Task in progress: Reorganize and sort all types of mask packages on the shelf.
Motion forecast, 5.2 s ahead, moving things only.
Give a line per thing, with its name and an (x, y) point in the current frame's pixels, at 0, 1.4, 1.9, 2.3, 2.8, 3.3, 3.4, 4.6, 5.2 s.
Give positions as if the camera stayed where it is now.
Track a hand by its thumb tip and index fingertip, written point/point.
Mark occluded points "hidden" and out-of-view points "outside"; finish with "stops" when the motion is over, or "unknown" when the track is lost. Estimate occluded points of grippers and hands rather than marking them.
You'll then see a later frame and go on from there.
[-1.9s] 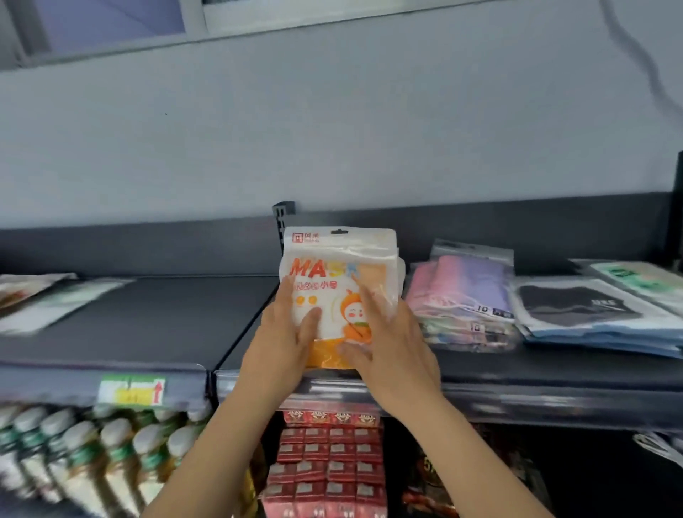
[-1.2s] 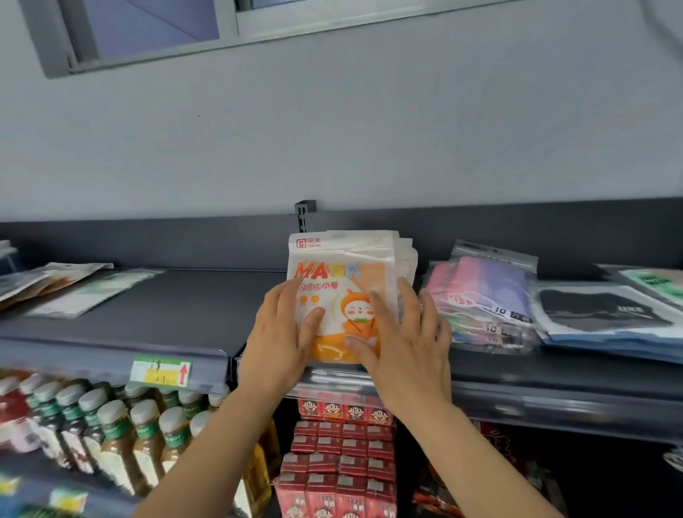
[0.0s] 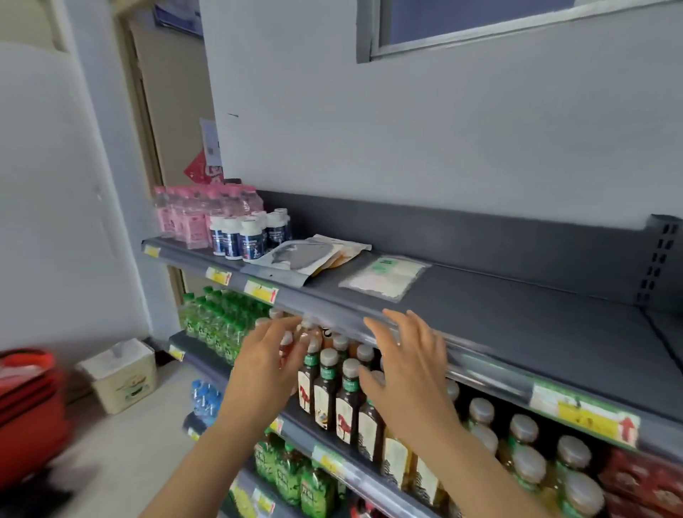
orange mask package: (344, 249) (344, 249) (344, 249) (344, 249) (344, 249) (352, 263) (365, 255) (403, 259) (386, 258)
orange mask package: hidden hidden hidden hidden (244, 217) (244, 217) (244, 217) (278, 214) (250, 194)
black mask in white and blue package: (290, 260) (290, 260) (282, 251) (285, 228) (307, 234) stops
left hand: (306, 339)/(302, 321) (286, 259)/(293, 255) (278, 256)/(290, 259) (279, 256)/(286, 248) (301, 269)/(306, 276) (295, 265)/(306, 256) (299, 258)/(310, 243) (316, 241)/(318, 234) (304, 228)/(323, 231)
right hand: (357, 356)/(362, 309) (283, 256)/(307, 231) (296, 265)/(328, 249) (344, 232)/(345, 218) (329, 275)/(348, 260) (324, 259)/(348, 229) (340, 250)/(355, 217) (373, 254)/(389, 233) (341, 259)/(364, 249)

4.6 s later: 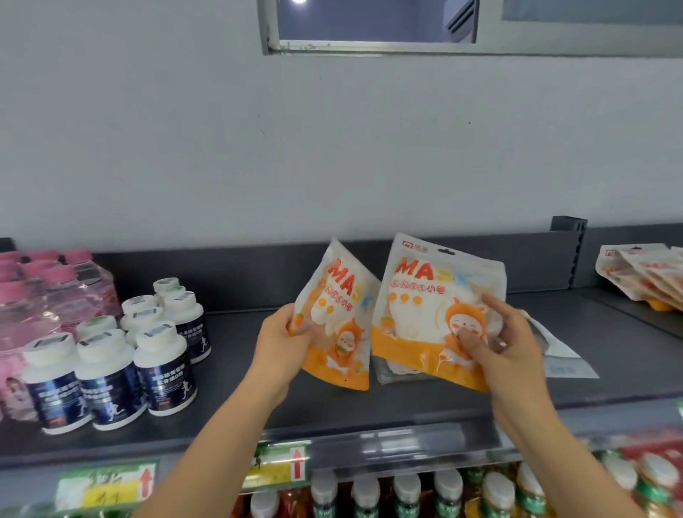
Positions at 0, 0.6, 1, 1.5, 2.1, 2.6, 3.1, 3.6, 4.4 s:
orange mask package: (438, 312) (431, 320) (461, 367) outside outside outside outside outside outside
orange mask package: (337, 317) (369, 310) (386, 353) (543, 482) hidden hidden outside hidden hidden
left hand: (319, 328)/(323, 315) (362, 324)/(385, 317) (446, 364)/(426, 321) outside/(552, 444) outside outside outside outside outside
right hand: (459, 326)/(481, 292) (452, 356)/(449, 325) (478, 419)/(493, 378) outside/(637, 479) outside unknown

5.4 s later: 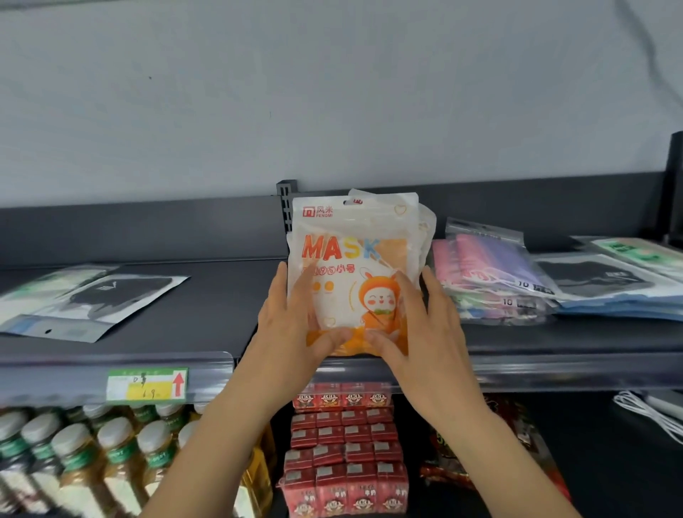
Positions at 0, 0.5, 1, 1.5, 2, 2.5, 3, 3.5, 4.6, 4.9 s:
black mask in white and blue package: (98, 302) (98, 302) (98, 302) (98, 302) (90, 307) (82, 308) (62, 306) (53, 256) (339, 501) outside
clear face mask pack with green label: (43, 292) (43, 292) (43, 292) (43, 292) (24, 279) (8, 271) (27, 276) (4, 224) (261, 368) (390, 401)
left hand: (350, 326)/(309, 254) (230, 329)/(204, 276) outside outside outside outside outside outside (234, 486)/(256, 483) outside
right hand: (365, 327)/(398, 262) (267, 330)/(272, 290) (14, 345)/(45, 293) (8, 340)/(81, 298) (34, 327)/(96, 294) (68, 328)/(141, 275) (53, 315)/(137, 275) (21, 293)/(20, 292) outside outside

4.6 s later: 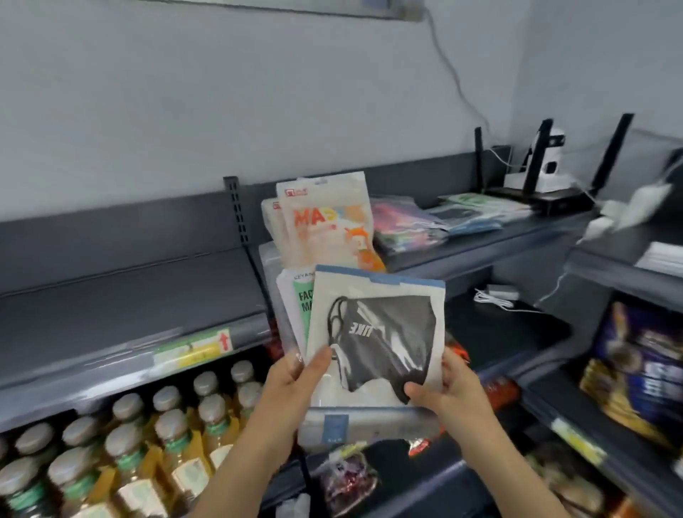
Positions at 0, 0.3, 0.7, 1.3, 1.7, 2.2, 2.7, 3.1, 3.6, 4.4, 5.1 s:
black mask in white and blue package: (376, 355) (446, 385) (501, 387) (511, 434) (491, 355) (471, 277) (503, 199) (488, 191) (461, 208) (467, 202) (467, 202)
clear face mask pack with green label: (293, 304) (392, 301) (425, 333) (468, 356) (430, 319) (423, 235) (405, 182) (408, 171) (424, 150) (506, 168) (492, 171)
left hand: (331, 348)/(342, 343) (413, 360)/(414, 348) (481, 398)/(475, 376) (492, 435)/(487, 428) (488, 385)/(475, 375) (457, 278)/(439, 264) (414, 187)/(402, 179) (413, 180)/(407, 171) (418, 165)/(417, 158) (491, 200)/(470, 175) (471, 218)/(463, 207)
right hand: (401, 390)/(411, 352) (501, 407)/(514, 352) (545, 439)/(554, 436) (584, 424)/(591, 394) (532, 419)/(544, 401) (506, 327)/(514, 309) (538, 220)/(541, 211) (529, 192)/(528, 180) (494, 189)/(495, 183) (528, 178)/(528, 162) (517, 168)/(521, 148)

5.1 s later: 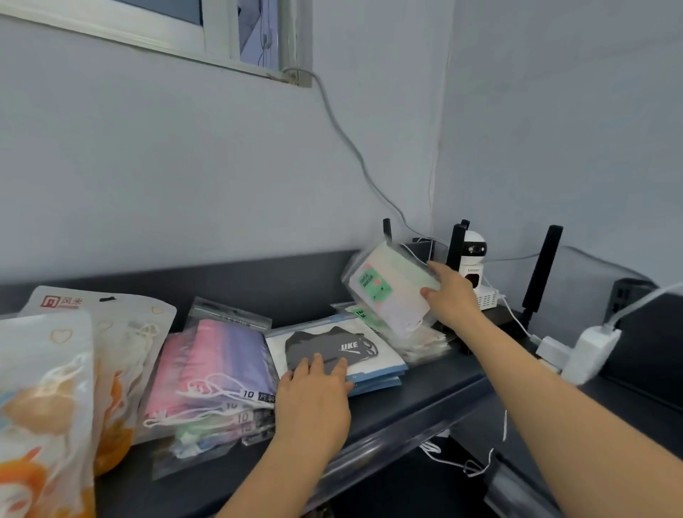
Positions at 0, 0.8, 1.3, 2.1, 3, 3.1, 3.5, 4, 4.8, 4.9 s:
clear face mask pack with green label: (391, 288) (390, 320) (386, 324) (399, 330) stops
bunch of pink and purple mask packs: (213, 376) (213, 376) (213, 376) (213, 376) (221, 359) (222, 355) (230, 338) (241, 256) (276, 297) (268, 301)
left hand: (347, 375)/(341, 346) (346, 372)/(340, 349) (344, 375)/(336, 349) (206, 390)/(154, 346) (207, 347)/(148, 358) (225, 340)/(189, 348) (230, 346)/(221, 360) (224, 315)/(213, 275) (249, 381)/(199, 325) (249, 378)/(192, 329)
right hand: (424, 289)/(430, 259) (385, 335)/(381, 327) (366, 329)/(371, 315) (306, 356)/(317, 330) (207, 437)/(249, 348) (205, 439)/(250, 346) (205, 429)/(247, 346) (304, 341)/(293, 324) (276, 366)/(298, 310) (277, 365)/(293, 309)

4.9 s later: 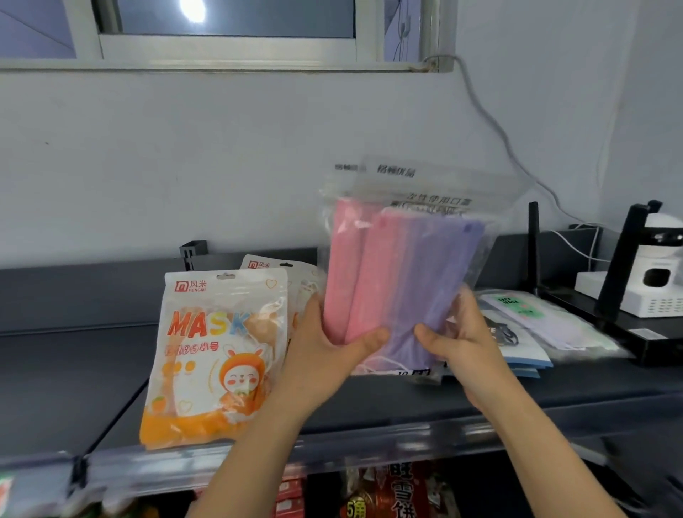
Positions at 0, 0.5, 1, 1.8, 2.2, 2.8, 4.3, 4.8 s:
bunch of pink and purple mask packs: (408, 272) (394, 317) (382, 304) (378, 311) (378, 312) (363, 285) outside outside
left hand: (392, 330)/(351, 287) (402, 368)/(356, 307) (386, 336)/(342, 285) (372, 338)/(345, 301) (371, 352)/(345, 318) (363, 363)/(334, 319) outside outside
right hand: (412, 328)/(428, 282) (402, 361)/(442, 299) (415, 329)/(422, 286) (412, 332)/(420, 287) (389, 359)/(412, 311) (391, 356)/(441, 281) outside outside

